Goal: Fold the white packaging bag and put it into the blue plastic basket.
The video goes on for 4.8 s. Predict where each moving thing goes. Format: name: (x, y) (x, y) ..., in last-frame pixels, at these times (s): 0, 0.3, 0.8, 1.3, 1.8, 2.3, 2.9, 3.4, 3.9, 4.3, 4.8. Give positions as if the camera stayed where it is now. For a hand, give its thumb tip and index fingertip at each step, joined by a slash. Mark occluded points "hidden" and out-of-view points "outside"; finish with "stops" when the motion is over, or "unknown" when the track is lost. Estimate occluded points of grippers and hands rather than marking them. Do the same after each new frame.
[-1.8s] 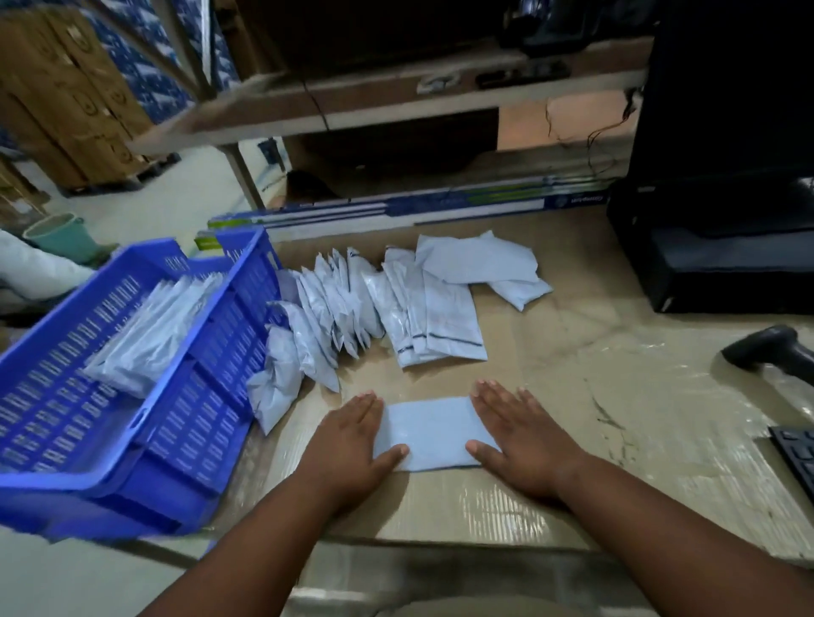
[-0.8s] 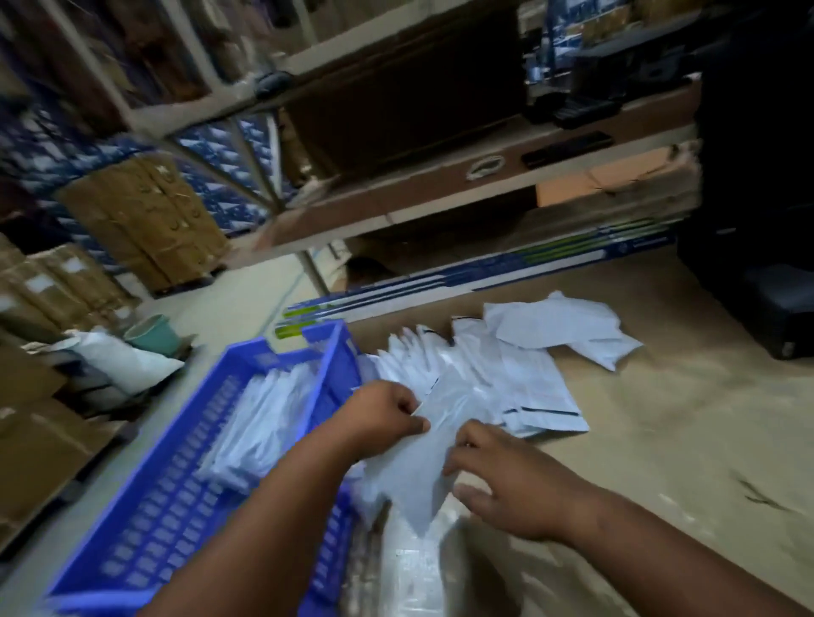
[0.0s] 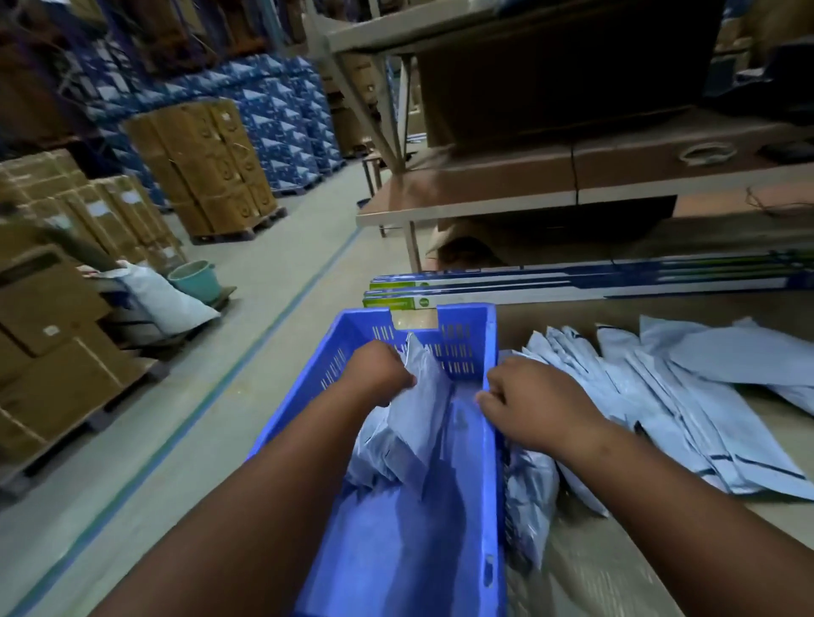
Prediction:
white packaging bag: (417, 410) (429, 416) (439, 419) (436, 432) (448, 417) stops
white packaging bag: (728, 426) (728, 426) (728, 426) (728, 426) (728, 426) (732, 413) (751, 423) outside outside stops
left hand: (408, 383)/(396, 382) (421, 383)/(413, 384) (447, 431)/(452, 390) (455, 403)/(443, 381) (650, 407)/(611, 401) (763, 492)/(711, 487) (769, 523)/(727, 526) outside/(805, 524) outside/(713, 583) (677, 577)/(673, 545) outside
right hand: (484, 390)/(509, 404) (480, 383)/(506, 402) (474, 392)/(509, 419) (506, 391)/(535, 428) (678, 434)/(719, 474) (747, 451)/(761, 447) outside outside outside outside/(696, 578) outside/(700, 576)

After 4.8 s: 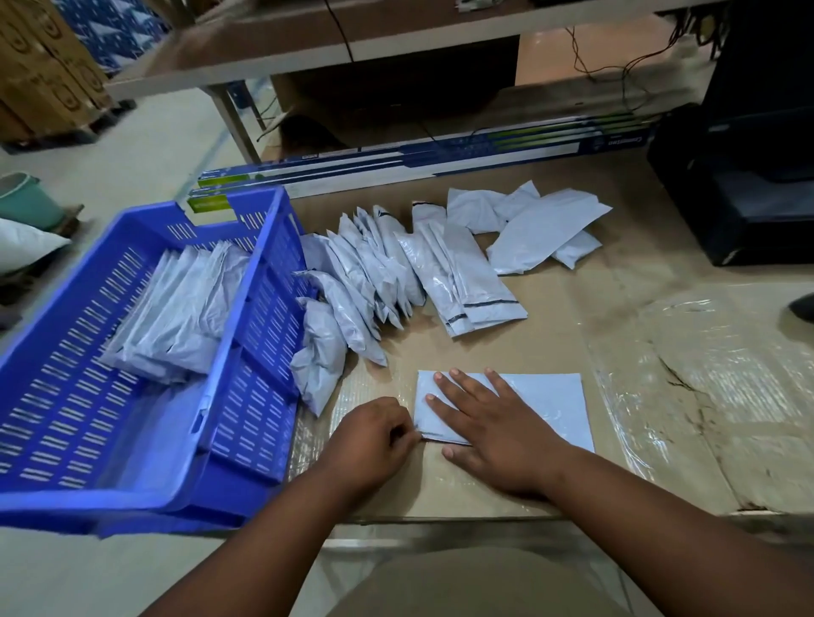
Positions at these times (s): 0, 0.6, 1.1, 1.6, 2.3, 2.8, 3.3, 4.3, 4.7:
white packaging bag: (502, 410) (509, 411) (504, 407) (499, 410) (500, 415) (501, 414) (501, 411) (485, 418) (489, 416)
left hand: (418, 432)/(404, 439) (468, 411)/(454, 369) (467, 426)/(458, 377) (500, 406)/(482, 358) (506, 417)/(493, 370) (538, 456)/(520, 391) (494, 454)/(494, 394) (462, 429)/(457, 383) (425, 423)/(414, 376)
right hand: (446, 443)/(433, 392) (484, 393)/(475, 357) (474, 423)/(474, 376) (516, 385)/(499, 362) (517, 407)/(522, 364) (543, 465)/(536, 406) (497, 446)/(490, 386) (493, 436)/(500, 386) (556, 416)/(567, 371)

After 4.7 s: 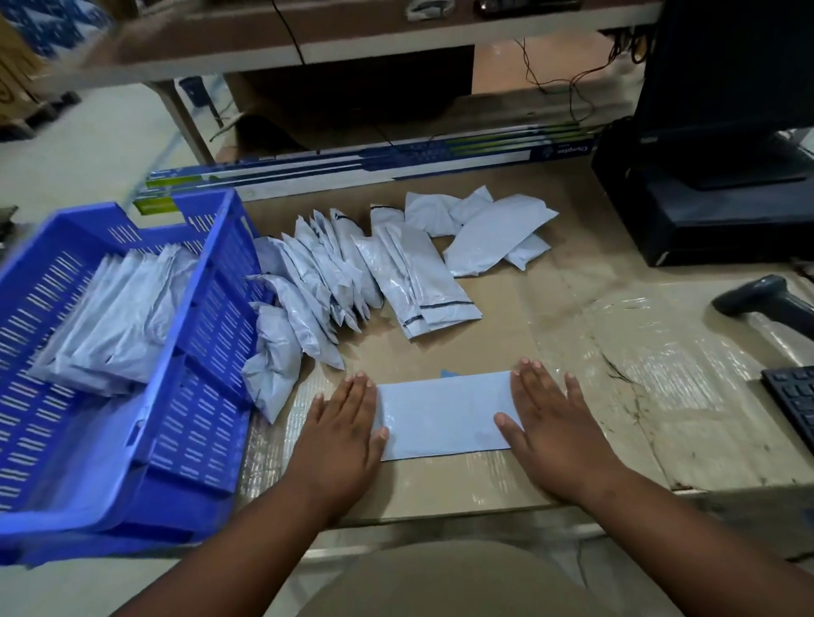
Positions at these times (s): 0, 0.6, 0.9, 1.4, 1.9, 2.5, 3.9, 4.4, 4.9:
white packaging bag: (445, 415) (448, 414) (452, 415) (458, 421) (401, 353) (82, 260) (163, 308) stops
left hand: (381, 425)/(371, 379) (417, 432)/(405, 386) (400, 436)/(381, 387) (436, 421)/(434, 342) (388, 335)/(363, 333) (76, 238)/(66, 250) (240, 227)/(226, 231) (436, 243)/(420, 251) (455, 257)/(442, 260)
right hand: (506, 412)/(518, 368) (465, 436)/(471, 382) (507, 424)/(514, 373) (481, 461)/(469, 455) (416, 393)/(406, 386) (125, 269)/(140, 264) (246, 271)/(245, 266) (451, 271)/(443, 263) (527, 265)/(507, 239)

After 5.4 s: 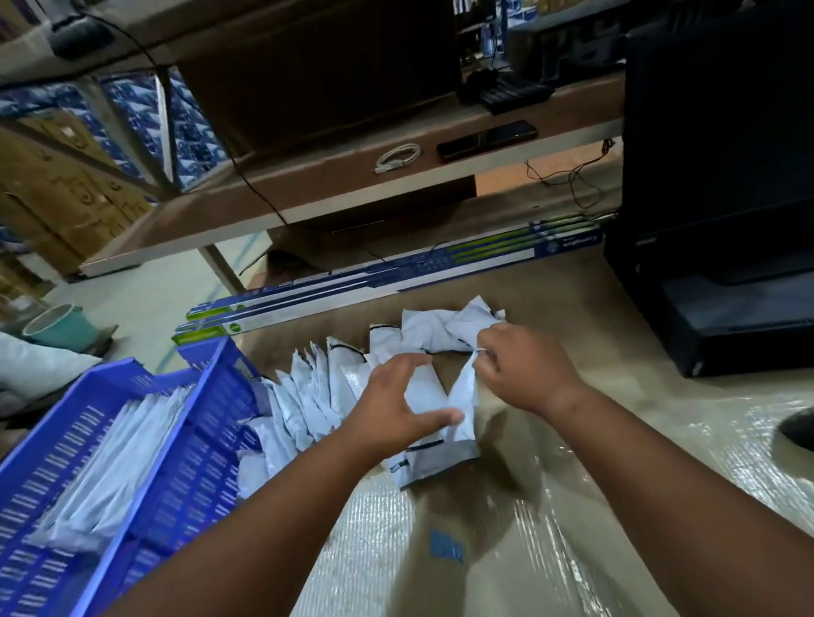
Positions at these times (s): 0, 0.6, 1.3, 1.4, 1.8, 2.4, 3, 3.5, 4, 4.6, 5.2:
white packaging bag: (467, 392) (449, 507) (432, 605) (431, 603) (417, 595) outside (411, 613) (430, 609) (422, 611) (415, 610) (424, 616)
left hand: (460, 406)/(432, 358) (360, 479)/(358, 502) (335, 573)/(329, 583) (344, 571)/(336, 570) (351, 552)/(339, 548) outside outside/(319, 556) outside/(370, 549) outside/(370, 551) outside/(416, 544) outside/(420, 544)
right hand: (486, 357)/(501, 362) (447, 469)/(478, 485) outside/(344, 571) outside/(348, 571) (385, 571)/(390, 516) outside outside/(393, 561) outside/(365, 550) (378, 599)/(380, 546) outside/(413, 550) (489, 543)/(460, 523)

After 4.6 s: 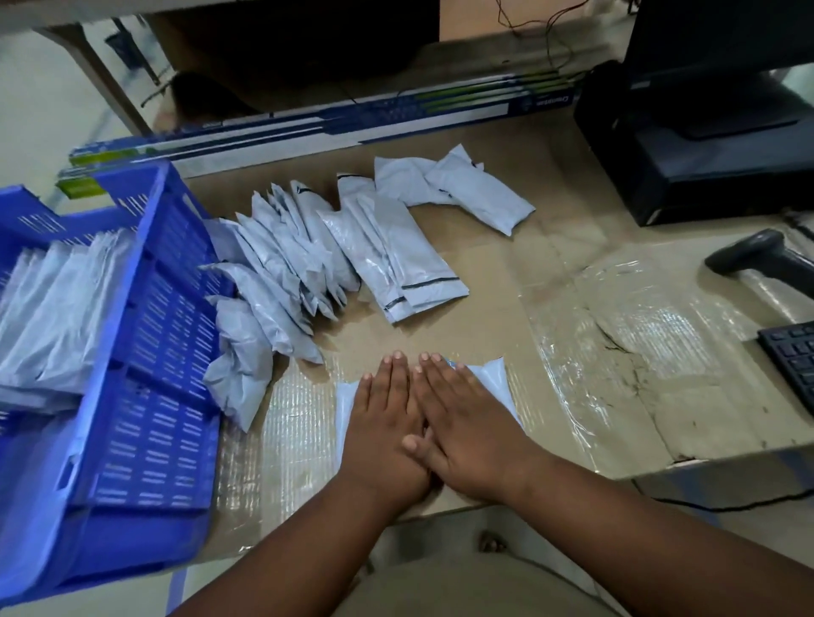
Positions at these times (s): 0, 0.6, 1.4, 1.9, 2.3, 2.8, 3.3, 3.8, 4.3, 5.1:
left hand: (436, 421)/(422, 363) (443, 418)/(424, 363) (446, 467)/(436, 399) (423, 473)/(407, 394) (396, 480)/(374, 399) (413, 443)/(397, 386) (358, 442)/(339, 387) (424, 437)/(423, 383) (399, 445)/(361, 385) (400, 405)/(375, 390)
right hand: (407, 433)/(420, 367) (503, 346)/(468, 339) (477, 481)/(459, 406) (419, 464)/(415, 392) (412, 448)/(403, 387) (409, 442)/(401, 383) (504, 415)/(518, 359) (412, 450)/(420, 383) (462, 434)/(474, 369) (489, 449)/(480, 421)

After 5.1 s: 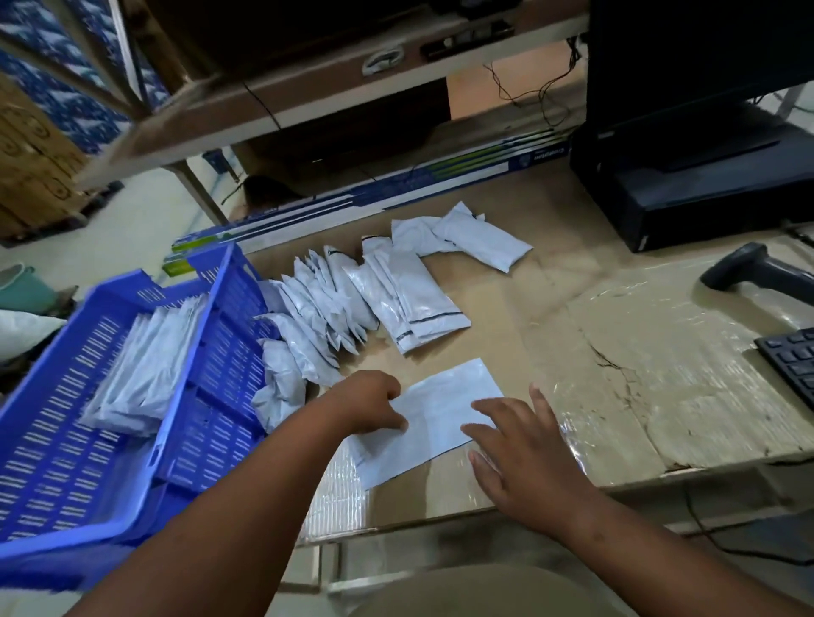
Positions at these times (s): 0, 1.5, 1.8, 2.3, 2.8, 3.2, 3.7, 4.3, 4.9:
white packaging bag: (426, 419) (185, 352) (198, 355) (180, 356) stops
white packaging bag: (421, 294) (421, 294) (421, 294) (421, 294) (421, 294) (419, 291) (420, 289) (491, 429) (439, 425)
left hand: (407, 422)/(385, 409) (156, 337)/(160, 332) (172, 356)/(172, 353) (176, 285)/(162, 302) (357, 297)/(343, 297) (388, 355)/(381, 344) (384, 346)/(375, 349) (399, 357)/(395, 366) (392, 442)/(379, 398)
right hand: (477, 455)/(470, 430) (163, 346)/(180, 327) (173, 341)/(186, 324) (193, 309)/(205, 299) (398, 297)/(400, 284) (402, 335)/(421, 302) (433, 290)/(436, 304) (532, 372)/(540, 381) (487, 380)/(483, 386)

